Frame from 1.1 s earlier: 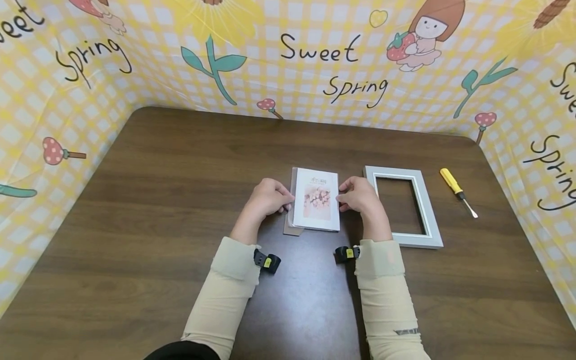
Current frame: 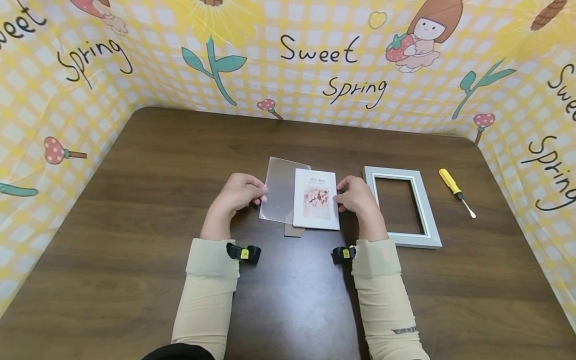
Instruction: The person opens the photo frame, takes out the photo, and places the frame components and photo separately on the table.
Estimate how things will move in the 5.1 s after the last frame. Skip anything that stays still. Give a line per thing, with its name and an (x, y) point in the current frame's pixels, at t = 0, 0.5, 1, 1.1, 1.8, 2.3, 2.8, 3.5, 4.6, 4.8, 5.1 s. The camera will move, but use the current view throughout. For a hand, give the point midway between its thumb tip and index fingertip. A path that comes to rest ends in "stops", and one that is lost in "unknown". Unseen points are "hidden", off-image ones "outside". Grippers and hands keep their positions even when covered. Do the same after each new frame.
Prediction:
clear plastic pane: (285, 192) (263, 186) (250, 187) (249, 189) (256, 198) stops
left hand: (258, 191) (234, 186) (221, 189) (221, 190) (225, 199) (230, 184) (277, 184) (288, 198) stops

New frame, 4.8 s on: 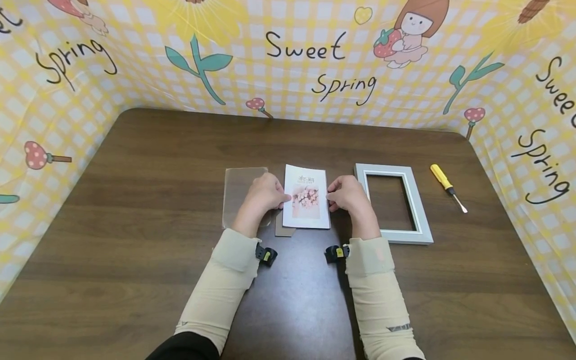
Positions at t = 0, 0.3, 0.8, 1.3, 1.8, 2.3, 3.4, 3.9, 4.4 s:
pink flower photo: (305, 196) (304, 194) (282, 189) (265, 182) (235, 171) (193, 175) (177, 198) (186, 208) (187, 206)
left hand: (278, 200) (275, 198) (256, 183) (240, 171) (212, 158) (173, 155) (179, 175) (193, 192) unknown

